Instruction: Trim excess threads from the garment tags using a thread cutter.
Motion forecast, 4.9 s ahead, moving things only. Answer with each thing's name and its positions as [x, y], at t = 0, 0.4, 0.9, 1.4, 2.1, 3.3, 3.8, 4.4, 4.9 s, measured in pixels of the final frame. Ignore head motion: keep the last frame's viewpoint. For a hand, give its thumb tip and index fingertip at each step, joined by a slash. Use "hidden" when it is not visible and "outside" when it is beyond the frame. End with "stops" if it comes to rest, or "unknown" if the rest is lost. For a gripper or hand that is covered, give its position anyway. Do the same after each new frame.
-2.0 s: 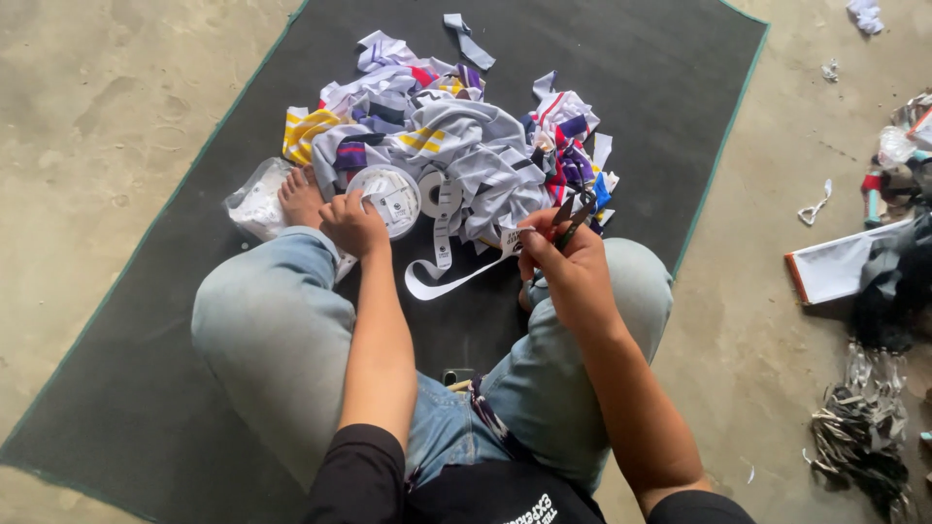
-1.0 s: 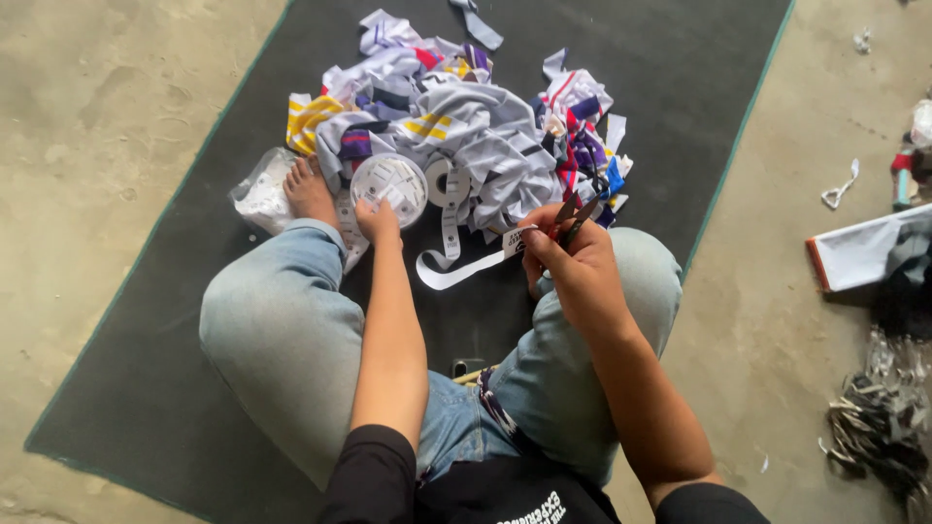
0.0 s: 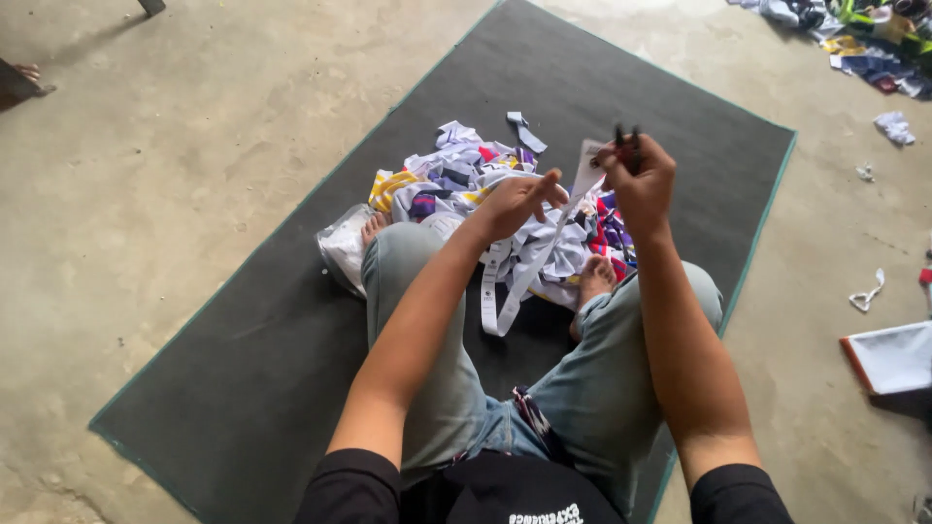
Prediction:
red and black thread cutter: [626, 148] [623, 155] [585, 180] [541, 226] [551, 266] [596, 194] [591, 191] [551, 217] [531, 240]
long white printed label strip: [546, 247] [542, 237] [516, 227] [501, 193] [498, 195] [524, 253] [506, 240] [516, 239] [507, 237]
left hand: [555, 172]/[566, 201] [558, 211]/[553, 210] [551, 182]/[550, 177] [457, 125]/[464, 130] [422, 120]/[431, 124] [541, 240]/[545, 172] [539, 190]/[537, 181] [536, 180]/[535, 170] [483, 142]/[487, 138]
right hand: [606, 154]/[608, 150] [598, 157]/[615, 136] [554, 190]/[553, 182] [522, 248]/[528, 247] [560, 282]/[556, 268] [568, 203]/[557, 180] [564, 205]/[560, 189] [521, 232]/[534, 234] [515, 254]/[527, 253]

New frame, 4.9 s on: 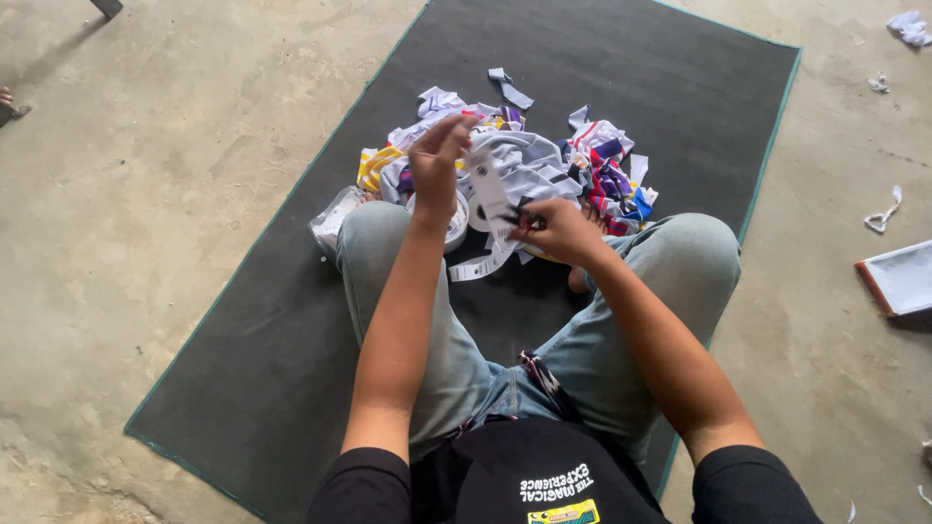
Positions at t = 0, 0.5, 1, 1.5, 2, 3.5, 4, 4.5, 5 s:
red and black thread cutter: [524, 220] [569, 177] [541, 197] [534, 203] [566, 179] [546, 195] [574, 174] [593, 168] [592, 168]
long white printed label strip: [499, 218] [511, 225] [503, 226] [503, 219] [512, 229] [514, 228] [518, 231] [526, 238] [523, 244]
left hand: [468, 121]/[473, 116] [540, 174]/[538, 175] [522, 168]/[523, 164] [516, 150]/[516, 148] [547, 185]/[545, 169] [516, 151]/[521, 145] [542, 205]/[539, 154] [547, 217]/[545, 153] [544, 213]/[562, 201]
right hand: [508, 234]/[521, 234] [535, 186]/[547, 195] [516, 214]/[531, 219] [511, 218]/[524, 214] [533, 187]/[543, 198] [520, 208]/[532, 213] [542, 185]/[552, 193] [561, 176]/[564, 176] [561, 178]/[565, 169]

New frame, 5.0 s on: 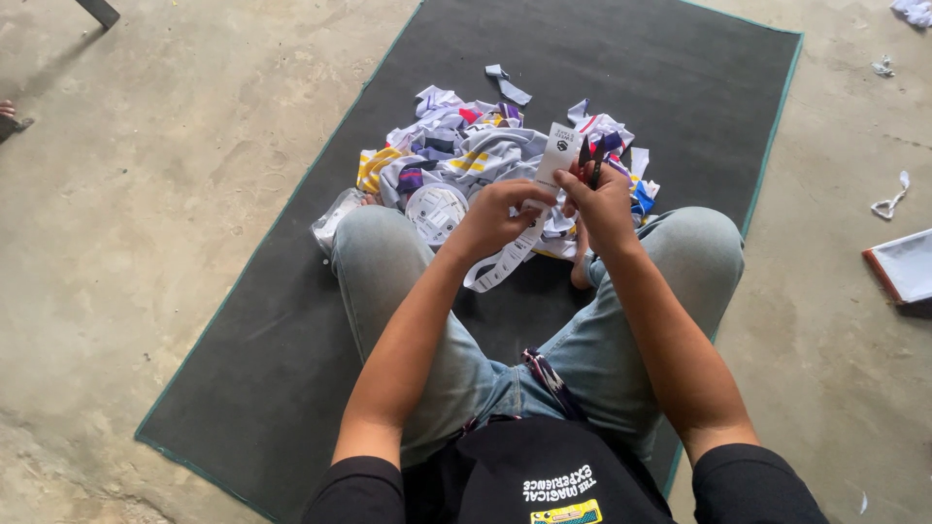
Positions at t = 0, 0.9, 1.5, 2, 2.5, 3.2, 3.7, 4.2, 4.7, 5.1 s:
red and black thread cutter: [590, 164] [555, 175] [548, 195] [549, 199] stops
long white printed label strip: [521, 243] [498, 229] [501, 237] [507, 241] stops
left hand: [541, 211]/[559, 199] [525, 185]/[524, 139] [530, 201]/[535, 155] [535, 210]/[545, 165] [537, 213]/[547, 167] stops
right hand: [559, 175]/[562, 166] [548, 186]/[542, 189] [540, 203]/[544, 202] [548, 204]/[552, 208] stops

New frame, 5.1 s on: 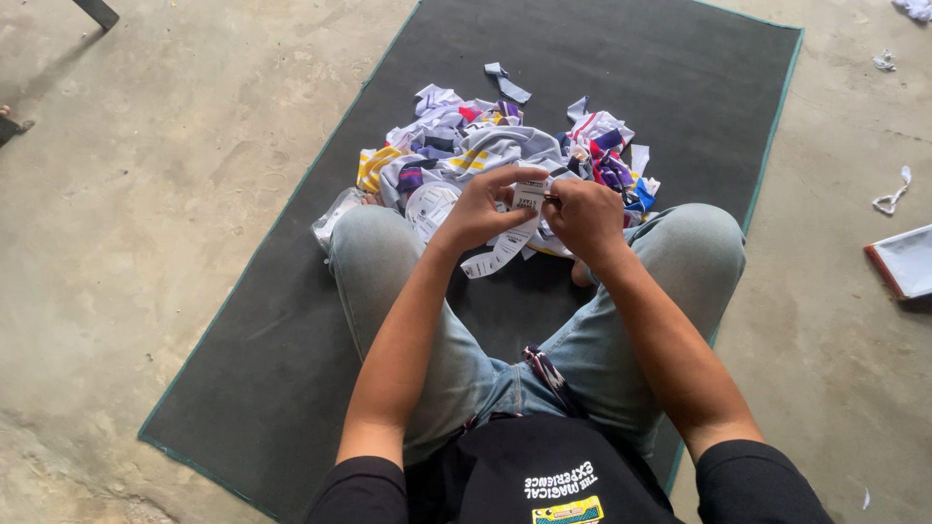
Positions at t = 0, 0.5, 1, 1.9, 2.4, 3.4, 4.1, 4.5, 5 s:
red and black thread cutter: [552, 199] [550, 198] [551, 198] [550, 198] [551, 199] [550, 198] [565, 172] [568, 168] [563, 177]
left hand: [538, 213]/[549, 167] [537, 212]/[548, 167] [537, 213]/[548, 169] [537, 212]/[548, 168] [539, 214]/[550, 172] [537, 211]/[548, 166] [538, 205]/[546, 155] [541, 208]/[551, 161] [528, 197]/[529, 144]
right hand: [550, 201]/[556, 205] [549, 203]/[556, 205] [549, 203]/[555, 203] [549, 201]/[558, 204] [547, 203]/[557, 205] [548, 197]/[557, 205] [539, 179]/[542, 186] [540, 184]/[546, 188] [543, 198]/[546, 197]

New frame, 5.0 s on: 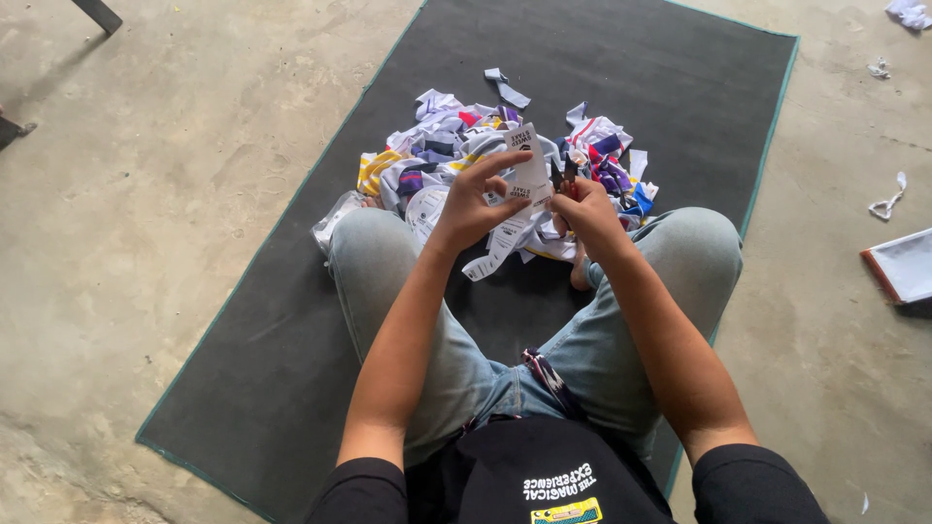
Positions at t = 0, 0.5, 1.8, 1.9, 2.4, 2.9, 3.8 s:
red and black thread cutter: [564, 180] [564, 180] [549, 192] [549, 192] [561, 184] [559, 189] [586, 174]
long white printed label strip: [505, 237] [496, 230] [505, 232] [505, 232] [502, 240] [511, 240] [532, 218]
single white garment tag: [527, 157] [527, 165] [505, 174] [504, 174] [503, 178] [508, 182] [507, 169]
left hand: [528, 200]/[530, 147] [516, 184]/[512, 140] [515, 167]/[498, 130] [511, 166]/[489, 125] [510, 164]/[493, 120] [516, 167]/[493, 121] [513, 168]/[487, 133]
right hand: [544, 201]/[546, 200] [542, 200]/[544, 198] [515, 212]/[525, 203] [519, 212]/[525, 198] [529, 200]/[537, 169] [526, 202]/[529, 194] [550, 179]/[550, 173]

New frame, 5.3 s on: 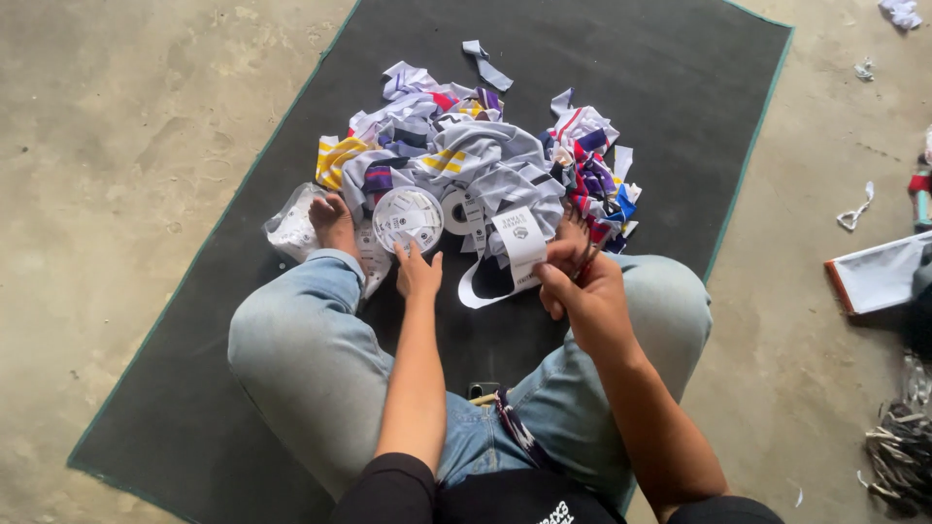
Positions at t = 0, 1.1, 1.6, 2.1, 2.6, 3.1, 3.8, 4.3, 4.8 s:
red and black thread cutter: [581, 259] [567, 156] [582, 122] [559, 143] [556, 131] [566, 130] [550, 149] [555, 136] [589, 127]
long white printed label strip: [521, 269] [519, 193] [533, 189] [526, 194] [513, 197] [519, 197] [519, 198] [505, 191] [530, 201]
single white garment tag: [409, 229] [418, 210] hidden hidden hidden hidden hidden hidden hidden
left hand: [439, 254]/[414, 243] [515, 182]/[520, 167] [513, 111]/[519, 114] [520, 127]/[514, 138] [529, 132]/[519, 117] [516, 163]/[511, 105] [502, 128]/[486, 100] [504, 126]/[503, 118] [550, 157]/[549, 139]
right hand: [539, 268]/[536, 257] [530, 162]/[536, 157] [546, 133]/[549, 128] [530, 160]/[533, 151] [523, 143]/[526, 138] [531, 139]/[532, 134] [522, 167]/[522, 157] [547, 152]/[551, 130] [552, 141]/[562, 121]

